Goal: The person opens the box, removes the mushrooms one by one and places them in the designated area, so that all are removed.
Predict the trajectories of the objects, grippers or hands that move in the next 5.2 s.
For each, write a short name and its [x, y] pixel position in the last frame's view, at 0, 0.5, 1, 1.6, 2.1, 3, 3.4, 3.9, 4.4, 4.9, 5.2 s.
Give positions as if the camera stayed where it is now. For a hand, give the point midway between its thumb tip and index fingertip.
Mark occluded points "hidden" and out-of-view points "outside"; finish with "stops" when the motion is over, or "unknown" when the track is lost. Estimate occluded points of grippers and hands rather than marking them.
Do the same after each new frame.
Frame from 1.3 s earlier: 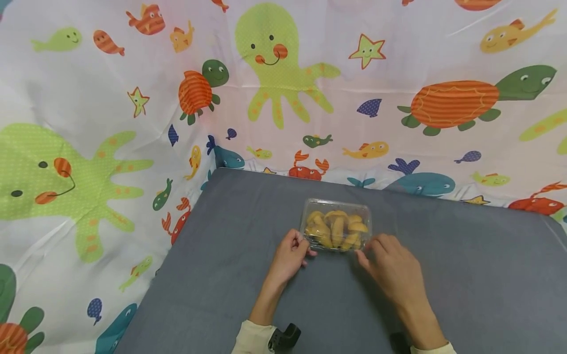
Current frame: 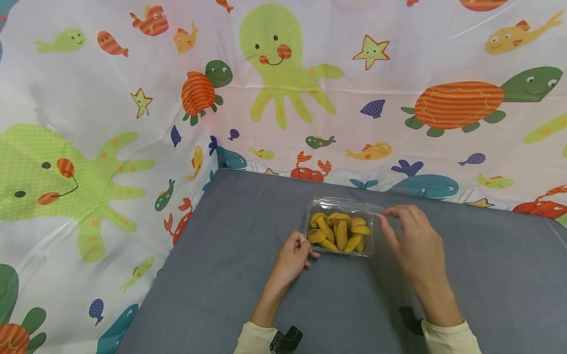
right hand: [384, 217] [384, 203] [383, 190] [382, 188] [380, 194] [378, 194] [378, 196] [374, 198] [372, 204] stops

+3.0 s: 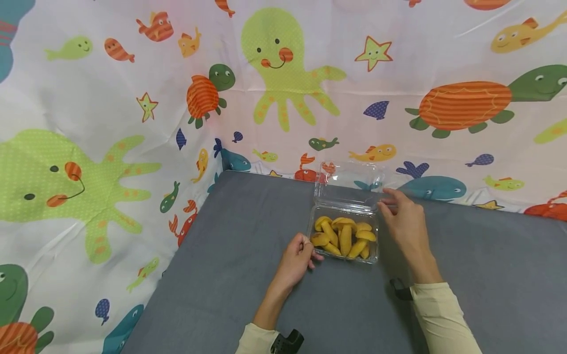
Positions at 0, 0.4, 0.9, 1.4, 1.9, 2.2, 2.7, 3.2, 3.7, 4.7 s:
right hand: [382, 196] [382, 198] [378, 200] [377, 206] [376, 208] [375, 210] [379, 209] [372, 225] [377, 240] [367, 239]

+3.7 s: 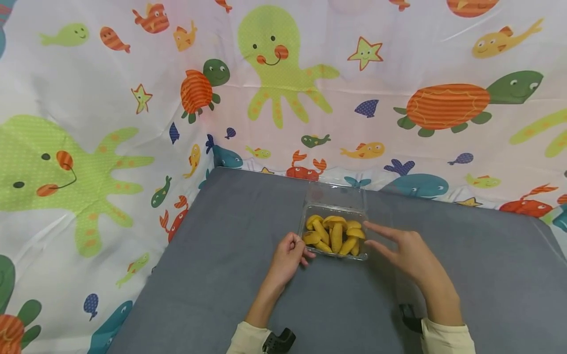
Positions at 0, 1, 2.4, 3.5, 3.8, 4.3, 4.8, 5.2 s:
yellow mushroom: [350, 242] [350, 241] [376, 233] [395, 229] [394, 228] [387, 230] [382, 230] [379, 229]
right hand: [367, 234] [357, 233] [380, 217] [394, 213] [392, 214] [384, 217] [379, 216] [376, 214]

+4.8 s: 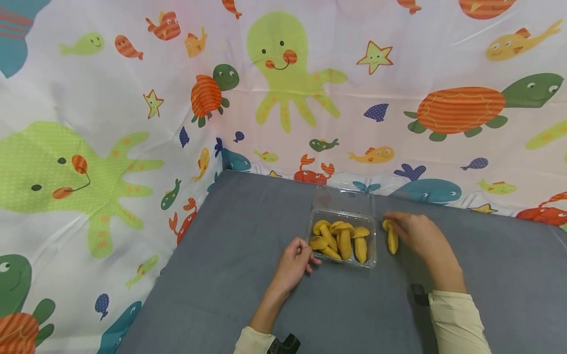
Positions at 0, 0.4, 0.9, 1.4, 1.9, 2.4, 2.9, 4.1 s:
right hand: [388, 221] [385, 219] [385, 219] [386, 216] [386, 210] [374, 220] [357, 226] [350, 226]

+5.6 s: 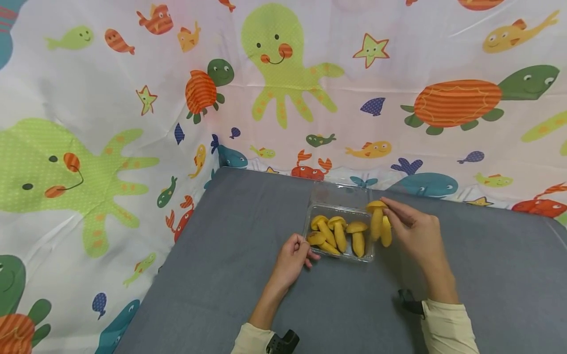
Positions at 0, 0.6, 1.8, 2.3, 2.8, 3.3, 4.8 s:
yellow mushroom: [377, 219] [394, 222] [415, 229] [415, 229] [411, 231] stops
right hand: [385, 206] [403, 208] [422, 214] [422, 215] [418, 216] [415, 219] [403, 215]

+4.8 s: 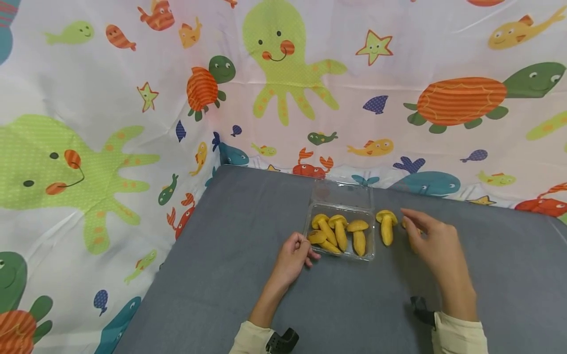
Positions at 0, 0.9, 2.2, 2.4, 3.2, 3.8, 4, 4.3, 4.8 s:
yellow mushroom: [323, 242] [323, 242] [320, 241] [319, 240] [324, 235] [330, 231] [333, 231] [340, 230] [357, 228]
right hand: [405, 214] [349, 228] [315, 239] [316, 238] [322, 230] [332, 220] [335, 219] [344, 217] [362, 215]

